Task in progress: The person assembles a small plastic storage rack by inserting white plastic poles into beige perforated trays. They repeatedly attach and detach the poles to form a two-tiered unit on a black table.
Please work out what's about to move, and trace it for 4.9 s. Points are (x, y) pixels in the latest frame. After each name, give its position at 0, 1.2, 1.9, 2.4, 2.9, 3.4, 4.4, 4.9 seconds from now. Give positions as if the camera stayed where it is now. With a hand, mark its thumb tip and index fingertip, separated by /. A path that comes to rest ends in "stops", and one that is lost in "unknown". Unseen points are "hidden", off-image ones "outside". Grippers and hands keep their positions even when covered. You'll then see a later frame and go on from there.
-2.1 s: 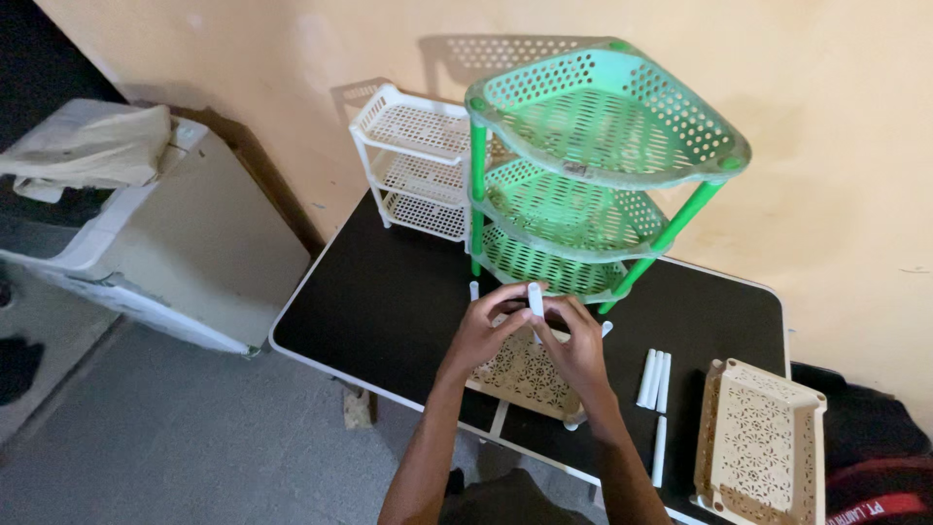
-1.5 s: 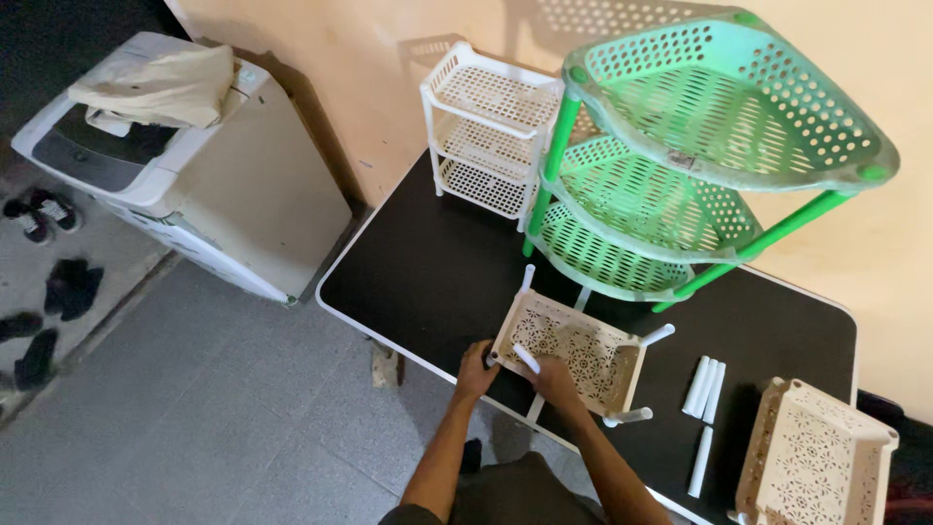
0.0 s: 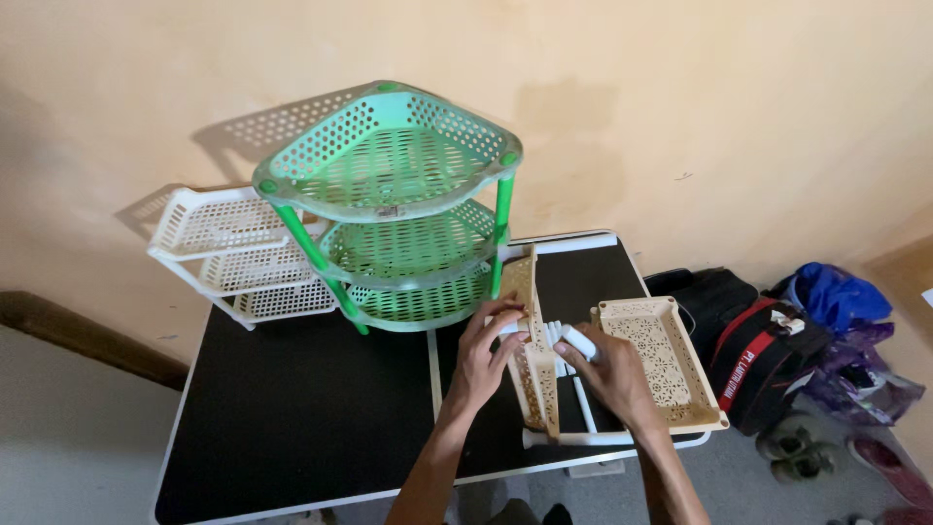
beige perforated tray with white feet: (531, 347) (519, 393) (515, 389) (543, 361) (575, 356) (548, 353) (528, 363) (442, 376)
white plastic pole: (577, 341) (579, 338) (574, 335) (469, 300) (493, 366) (437, 415) (436, 424) (361, 455)
left hand: (525, 338)/(522, 314) (546, 348)/(545, 324) (545, 340)/(550, 323) (448, 337)/(443, 318) (441, 356)/(464, 320) (467, 336)/(438, 288) (448, 354)/(446, 340) (352, 394)/(355, 385)
right hand: (558, 350)/(565, 341) (598, 354)/(587, 329) (583, 345)/(580, 330) (723, 363)/(713, 351) (651, 380)/(657, 361) (628, 346)/(645, 298) (616, 350)/(613, 342) (508, 345)/(503, 338)

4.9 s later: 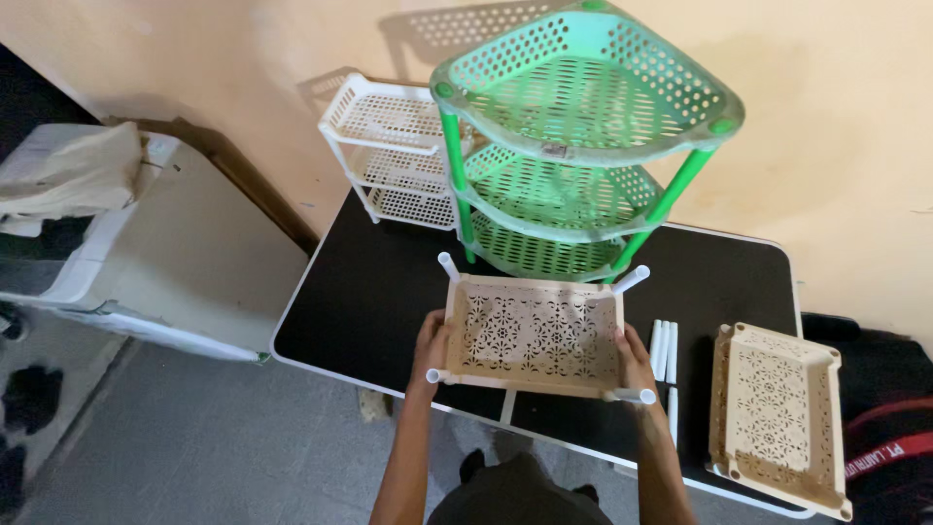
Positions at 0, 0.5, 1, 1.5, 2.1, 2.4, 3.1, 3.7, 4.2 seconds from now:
beige perforated tray with white feet: (534, 335) (514, 341) (513, 346) (501, 349) stops
white plastic pole: (672, 416) (672, 416) (672, 416) (672, 416) (690, 407) (700, 403) (698, 397) (740, 317) (710, 315)
left hand: (450, 321)/(454, 314) (445, 325)/(450, 313) (450, 327)/(451, 318) (433, 324)/(436, 319) (625, 314)/(628, 305) (718, 374)/(715, 368) (706, 402)/(691, 401) (745, 328)/(737, 308) (717, 328)/(710, 303)
right hand: (618, 333)/(613, 323) (577, 333)/(571, 328) (572, 338)/(568, 335) (585, 342)/(577, 336) (661, 375)/(663, 363) (692, 408)/(700, 395) (691, 422)/(702, 408) (719, 345)/(725, 329) (687, 346)/(692, 328)

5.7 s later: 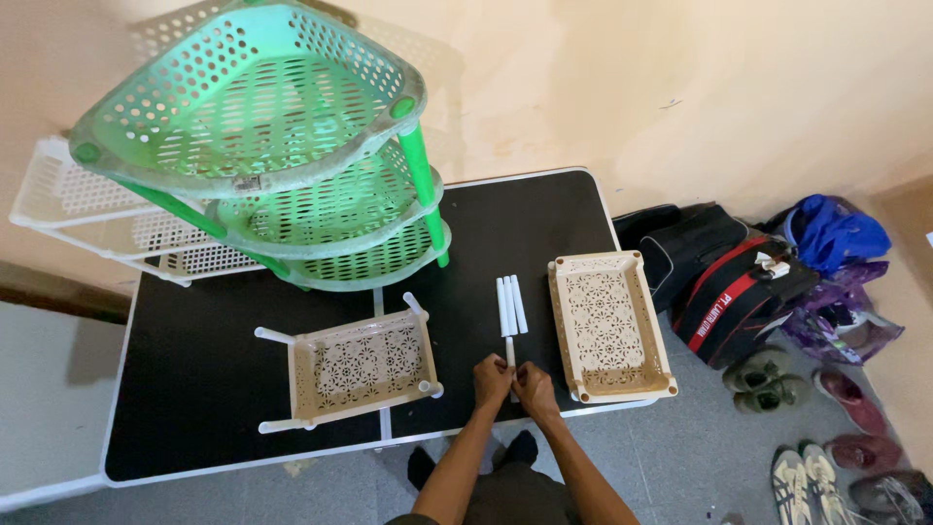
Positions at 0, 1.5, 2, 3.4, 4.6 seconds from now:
beige perforated tray: (612, 325) (620, 330) (620, 326) (402, 311) (431, 333)
white plastic pole: (510, 354) (530, 382) stops
left hand: (516, 359)/(507, 357) (662, 266)/(667, 250) (628, 248)/(633, 237) (240, 357)/(245, 331) (263, 386)/(273, 362)
right hand: (504, 365)/(514, 364) (694, 388)/(698, 397) (658, 376)/(644, 385) (488, 291)/(483, 269) (504, 332)/(501, 293)

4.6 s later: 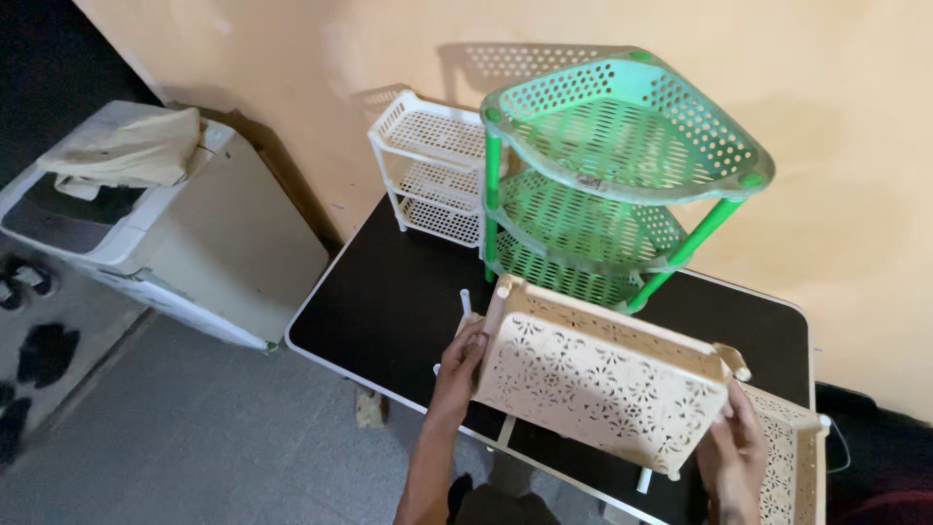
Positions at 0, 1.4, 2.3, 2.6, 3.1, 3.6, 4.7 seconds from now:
beige perforated tray with white feet: (469, 325) (502, 372) (652, 421) (688, 427) (691, 438) (684, 455) (708, 464)
beige perforated tray: (605, 376) (591, 416) (848, 461) (868, 479) (860, 480) (853, 490) (844, 489)
white plastic pole: (437, 369) (443, 374) (649, 379) (699, 385) (716, 392) (706, 397) (742, 463)
left hand: (481, 341)/(489, 327) (453, 372)/(443, 355) (622, 389)/(603, 371) (665, 396)/(642, 377) (679, 407)/(654, 383) (675, 411)/(652, 388) (703, 474)/(681, 448)
right hand: (721, 411)/(723, 376) (544, 399)/(534, 353) (812, 432)/(858, 370) (827, 429)/(894, 378) (815, 425)/(878, 383) (811, 443)/(864, 386) (784, 501)/(829, 443)

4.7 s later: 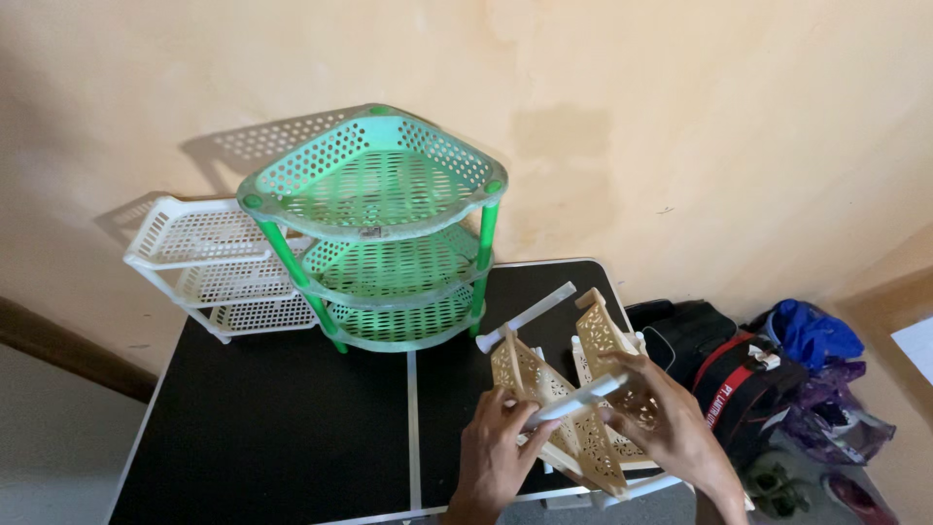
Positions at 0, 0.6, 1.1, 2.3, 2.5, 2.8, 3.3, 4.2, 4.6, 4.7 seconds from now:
beige perforated tray with white feet: (554, 416) (563, 372) (543, 401) (523, 371) (524, 371) (523, 372) (528, 361) (508, 385) (513, 363) (525, 386)
beige perforated tray: (630, 382) (674, 350) (633, 384) (621, 369) (618, 364) (616, 364) (621, 363) (597, 415) (605, 391) (606, 394)
white plastic pole: (576, 400) (601, 428) (604, 463) (589, 468) (587, 466) (585, 470) (586, 476) (570, 429) (563, 410) (567, 409)
left hand: (554, 426)/(534, 413) (562, 309)/(550, 274) (568, 349)/(562, 331) (559, 373)/(561, 342) (557, 373)/(560, 342) (557, 380)/(561, 345) (554, 392)/(554, 370) (552, 506)/(559, 483) (546, 401)/(545, 373) (549, 360)/(541, 318)
right hand: (603, 415)/(609, 354) (641, 438)/(653, 405) (644, 393)/(659, 323) (603, 370)/(611, 339) (596, 374)/(605, 341) (600, 375)/(607, 337) (599, 391)/(598, 354) (603, 308)/(603, 300) (586, 323)/(586, 301) (571, 337)/(570, 313)

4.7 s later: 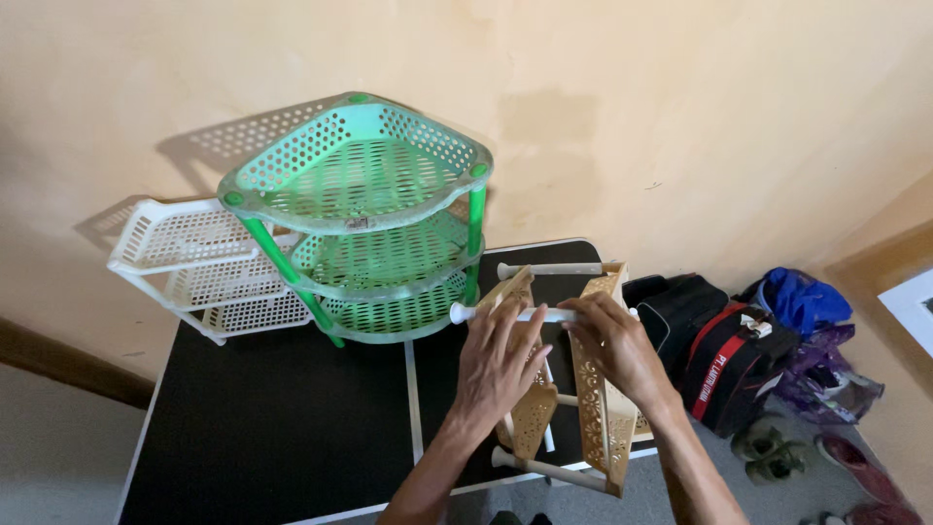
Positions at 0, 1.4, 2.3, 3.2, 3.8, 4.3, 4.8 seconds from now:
beige perforated tray with white feet: (523, 379) (481, 379) (471, 360) (494, 407) (493, 408) (495, 412) (486, 403)
beige perforated tray: (605, 382) (576, 379) (571, 366) (590, 398) stops
left hand: (547, 352)/(537, 311) (537, 361)/(542, 340) (559, 432)/(564, 413) (541, 363)/(541, 336) (541, 363)/(541, 336) (545, 362)/(540, 338) (548, 371)/(541, 341)
right hand: (567, 328)/(565, 304) (555, 355)/(546, 330) (568, 308)/(564, 295) (581, 352)/(572, 331) (581, 352)/(574, 334) (581, 352)/(570, 335) (576, 354)/(562, 328)

